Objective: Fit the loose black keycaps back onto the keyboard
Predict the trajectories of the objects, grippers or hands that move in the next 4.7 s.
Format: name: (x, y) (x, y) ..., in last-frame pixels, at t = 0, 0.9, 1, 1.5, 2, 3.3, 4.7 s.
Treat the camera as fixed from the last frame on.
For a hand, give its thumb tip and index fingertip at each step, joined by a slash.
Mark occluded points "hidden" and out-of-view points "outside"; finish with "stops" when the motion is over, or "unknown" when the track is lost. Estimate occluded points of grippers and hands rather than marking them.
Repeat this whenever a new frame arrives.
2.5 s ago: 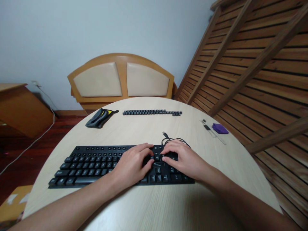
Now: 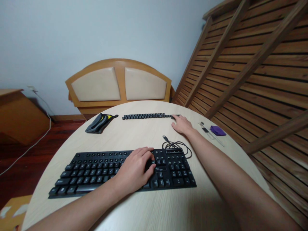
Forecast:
black keyboard: (123, 171) (123, 171) (123, 171) (117, 173) (112, 175) stops
black keycap: (173, 118) (178, 141) (175, 145) (171, 157) (163, 162) stops
left hand: (153, 164)/(153, 162) (152, 164)/(152, 162) (151, 165)/(151, 163) (145, 166)/(145, 168) (154, 168)/(156, 160) (155, 168)/(158, 164) (154, 168)/(155, 165)
right hand: (173, 123)/(173, 115) (176, 142)/(177, 141) (174, 149)/(172, 146) (170, 161)/(169, 157) (163, 166)/(161, 161) (163, 163)/(158, 162) (163, 165)/(160, 164)

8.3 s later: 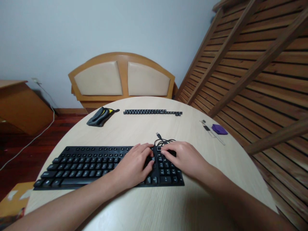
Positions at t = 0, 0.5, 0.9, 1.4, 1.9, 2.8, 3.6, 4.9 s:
black keyboard: (111, 166) (111, 166) (111, 166) (111, 166) (111, 166) (104, 169) stops
black keycap: (177, 115) (177, 115) (177, 114) (178, 126) (171, 147) (165, 154) (161, 158) (159, 159)
right hand: (163, 150)/(161, 153) (177, 122)/(178, 117) (176, 118)/(177, 113) (179, 128)/(176, 127) (171, 148)/(166, 147) (165, 155)/(160, 153) (161, 159)/(158, 157) (161, 161)/(158, 158)

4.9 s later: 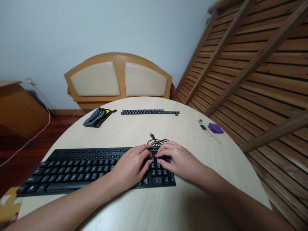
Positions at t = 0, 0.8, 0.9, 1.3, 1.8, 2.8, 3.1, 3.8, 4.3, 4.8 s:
black keycap: (177, 115) (177, 115) (177, 115) (177, 115) (177, 115) (177, 115) (177, 113) (170, 134) (165, 153) (163, 156)
left hand: (150, 160)/(152, 159) (150, 160)/(152, 160) (150, 160)/(152, 160) (150, 160)/(152, 160) (150, 161)/(152, 160) (150, 160)/(151, 160) (150, 160)/(151, 160) (150, 160)/(157, 157) (149, 162)/(158, 157) (148, 162)/(159, 157)
right hand: (158, 161)/(155, 158) (158, 160)/(156, 161) (158, 160)/(156, 161) (158, 159)/(157, 160) (159, 159)/(158, 161) (177, 120)/(179, 114) (177, 118)/(177, 112) (170, 135)/(167, 134) (165, 154)/(162, 153) (164, 157)/(160, 155)

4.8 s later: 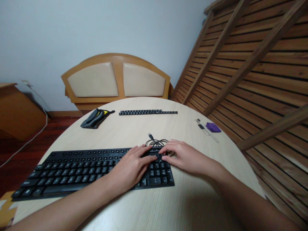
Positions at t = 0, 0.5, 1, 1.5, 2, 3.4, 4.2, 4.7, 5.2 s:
black keycap: (176, 112) (176, 112) (176, 112) (176, 112) (176, 112) (176, 112) (176, 112) (176, 111) (173, 126)
right hand: (162, 158)/(158, 156) (161, 159)/(158, 157) (161, 161)/(159, 159) (162, 161)/(159, 159) (162, 161)/(160, 160) (162, 161)/(159, 162) (178, 120)/(178, 115) (178, 115)/(177, 112) (174, 127)/(173, 126)

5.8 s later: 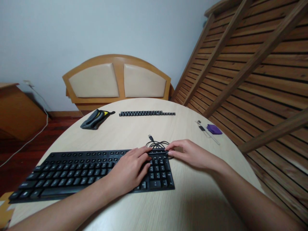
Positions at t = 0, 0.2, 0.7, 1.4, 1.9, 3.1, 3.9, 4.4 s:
left hand: (149, 163)/(151, 162) (149, 163)/(151, 162) (149, 166)/(151, 163) (151, 167)/(149, 166) (152, 169)/(149, 166) (151, 168)/(150, 162) stops

